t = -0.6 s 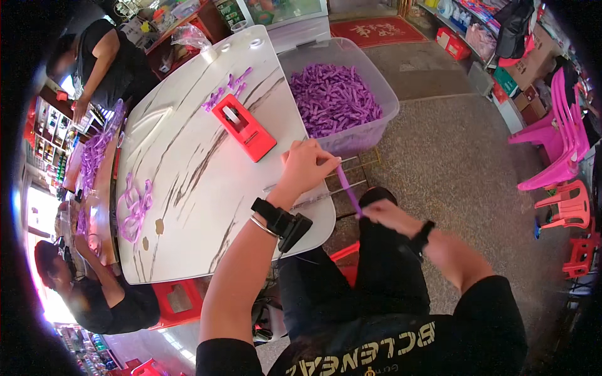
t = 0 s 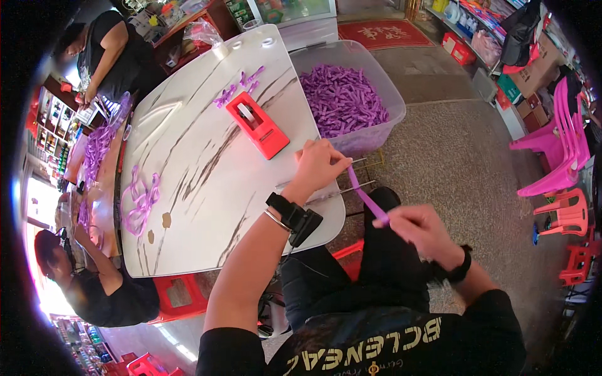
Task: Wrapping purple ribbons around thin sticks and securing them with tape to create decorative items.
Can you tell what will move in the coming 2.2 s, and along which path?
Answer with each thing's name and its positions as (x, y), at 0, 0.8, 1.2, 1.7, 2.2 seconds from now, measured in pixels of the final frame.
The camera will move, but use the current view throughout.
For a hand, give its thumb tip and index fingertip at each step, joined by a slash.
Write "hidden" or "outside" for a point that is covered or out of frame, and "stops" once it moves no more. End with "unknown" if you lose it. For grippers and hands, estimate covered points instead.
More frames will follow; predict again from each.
purple ribbon: (361, 193) (347, 165) (351, 178) stops
left hand: (346, 165)/(341, 165) (336, 154)/(333, 156) (346, 166)/(339, 164) stops
right hand: (389, 220)/(376, 224) (342, 134)/(338, 140) (360, 191)/(355, 186) (359, 189)/(360, 192) (356, 189)/(355, 192)

